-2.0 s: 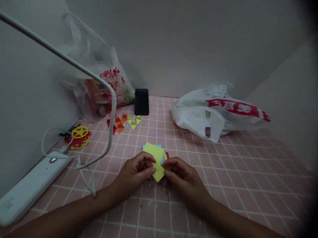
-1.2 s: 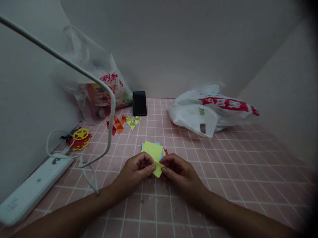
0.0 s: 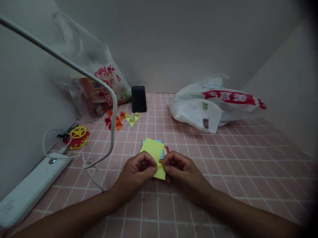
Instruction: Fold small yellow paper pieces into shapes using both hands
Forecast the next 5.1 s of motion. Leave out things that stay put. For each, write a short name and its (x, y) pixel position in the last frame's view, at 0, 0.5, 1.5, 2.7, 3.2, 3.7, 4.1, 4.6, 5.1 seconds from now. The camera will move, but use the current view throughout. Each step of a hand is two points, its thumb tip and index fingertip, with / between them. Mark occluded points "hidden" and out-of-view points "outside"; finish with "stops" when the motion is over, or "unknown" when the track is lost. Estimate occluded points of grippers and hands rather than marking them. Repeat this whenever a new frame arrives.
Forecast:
small folded yellow paper: (160, 172) (160, 173) (161, 173) (162, 172) (162, 167) (160, 167) (162, 165) (161, 167) (161, 170)
left hand: (158, 169)/(154, 167) (157, 170)/(156, 171) (157, 170)/(158, 170) (158, 170)/(158, 170) (160, 171)/(158, 162) (157, 163)/(155, 163) (161, 170)/(159, 164) (160, 170)/(159, 169) (158, 169)/(158, 170)
right hand: (162, 168)/(165, 165) (162, 168)/(166, 166) (163, 170)/(166, 167) (165, 168)/(166, 168) (165, 164)/(167, 162) (162, 172)/(162, 165) (163, 165)/(164, 162) (161, 169)/(165, 167) (162, 169)/(165, 173)

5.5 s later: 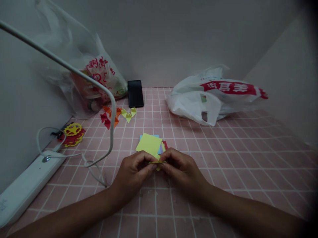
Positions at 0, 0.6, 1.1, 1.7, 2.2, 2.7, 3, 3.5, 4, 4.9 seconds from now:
left hand: (155, 164)/(157, 165) (156, 163)/(158, 166) (156, 167)/(151, 174) (157, 164)/(155, 171) (155, 164)/(148, 171) (151, 155)/(154, 162) (152, 157)/(156, 160) (152, 157)/(156, 159) (155, 162)/(156, 159) (158, 166)/(158, 166)
right hand: (158, 163)/(160, 166) (161, 162)/(162, 168) (160, 166)/(166, 174) (160, 165)/(166, 175) (162, 164)/(167, 173) (163, 159)/(161, 163) (161, 161)/(156, 162) (162, 160)/(156, 164) (163, 157)/(158, 163) (162, 163)/(161, 166)

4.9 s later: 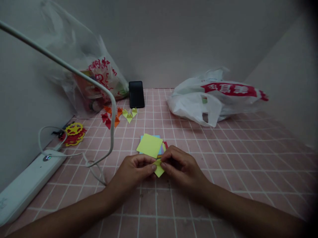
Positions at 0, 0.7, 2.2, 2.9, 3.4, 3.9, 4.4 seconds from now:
right hand: (163, 163)/(162, 166) (163, 168)/(156, 168) (163, 164)/(160, 163) (167, 166)/(153, 163) (162, 164)/(161, 160) (161, 164)/(164, 162) (161, 165)/(164, 162)

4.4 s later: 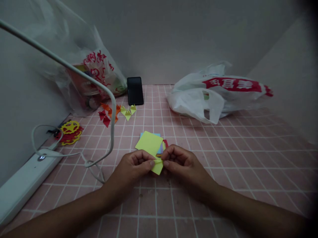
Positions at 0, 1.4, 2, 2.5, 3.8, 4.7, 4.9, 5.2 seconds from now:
right hand: (161, 164)/(164, 161) (159, 162)/(163, 166) (158, 163)/(164, 169) (159, 162)/(166, 167) (159, 163)/(163, 171) (161, 168)/(155, 171) (160, 168)/(155, 171) (160, 166)/(158, 171)

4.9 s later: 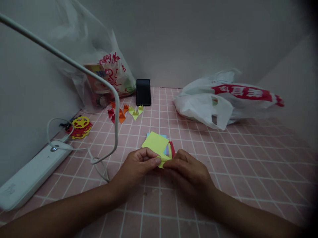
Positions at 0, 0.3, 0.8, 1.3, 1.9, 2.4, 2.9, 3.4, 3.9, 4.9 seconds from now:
left hand: (164, 160)/(158, 162) (166, 162)/(161, 163) (169, 164)/(164, 164) (169, 167)/(167, 165) (169, 166)/(167, 165) (166, 166)/(165, 162) (167, 169)/(165, 163) (166, 168)/(164, 162) (164, 159)/(160, 160) (165, 159)/(161, 161)
right hand: (167, 168)/(162, 169) (168, 166)/(166, 171) (169, 165)/(166, 169) (169, 165)/(165, 168) (166, 164)/(169, 165) (168, 162)/(168, 166) (167, 162)/(168, 167) (168, 163)/(167, 166) (165, 162)/(165, 165) (167, 159)/(171, 168)

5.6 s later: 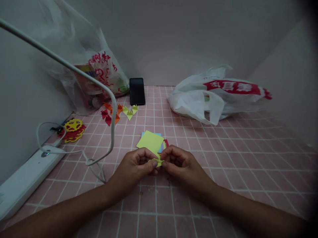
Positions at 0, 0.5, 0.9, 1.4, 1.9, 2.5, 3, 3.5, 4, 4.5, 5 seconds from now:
left hand: (162, 162)/(158, 162) (158, 160)/(158, 158) (160, 164)/(158, 158) (162, 167)/(160, 159) (159, 166)/(160, 160) (161, 168)/(161, 161) (160, 167)/(161, 162) (160, 168)/(160, 162) (162, 167)/(161, 161) (161, 166)/(160, 162) (155, 156)/(156, 155)
right hand: (159, 162)/(163, 162) (161, 161)/(162, 159) (162, 161)/(163, 159) (162, 161)/(163, 158) (160, 161)/(163, 164) (162, 160)/(166, 168) (162, 160)/(163, 167) (162, 163)/(162, 168) (162, 162)/(163, 167) (162, 163)/(161, 170) (160, 164)/(156, 166)

